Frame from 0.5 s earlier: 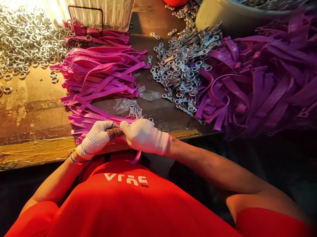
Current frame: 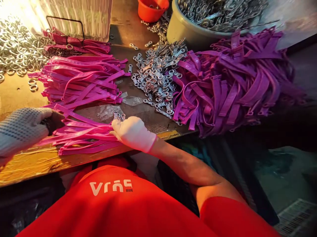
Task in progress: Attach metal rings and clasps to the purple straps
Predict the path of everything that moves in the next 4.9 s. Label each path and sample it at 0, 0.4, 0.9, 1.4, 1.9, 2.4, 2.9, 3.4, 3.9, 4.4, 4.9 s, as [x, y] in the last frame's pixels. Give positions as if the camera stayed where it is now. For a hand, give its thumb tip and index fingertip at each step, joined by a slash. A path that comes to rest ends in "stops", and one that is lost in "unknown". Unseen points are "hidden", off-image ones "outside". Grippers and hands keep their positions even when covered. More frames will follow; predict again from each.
handful of metal rings: hidden [94, 123] [93, 131] [93, 136] [97, 119] [102, 103] [94, 134] [97, 132] [89, 128] [91, 133] [90, 138]
small metal clasp: hidden hidden [117, 118] [104, 122] [107, 115] [112, 114] [102, 124] [106, 123] hidden hidden hidden
left hand: [66, 123]/[65, 120] [94, 108]/[106, 112] [103, 120]/[111, 120] [101, 124]/[101, 127] [102, 111]/[104, 114] [103, 104]/[106, 102] [107, 127]/[103, 132] [108, 127]/[102, 135] [99, 117]/[103, 114] [97, 120]/[109, 117] [99, 129]/[102, 133]
right hand: [110, 133]/[117, 126] [144, 88]/[147, 85] [121, 103]/[115, 97] [104, 122]/[98, 115] [109, 116]/[114, 125] [114, 116]/[110, 110] [108, 123]/[107, 121] [111, 126]/[109, 121] [118, 116]/[124, 113] [143, 88]/[141, 87] [98, 124]/[92, 119]

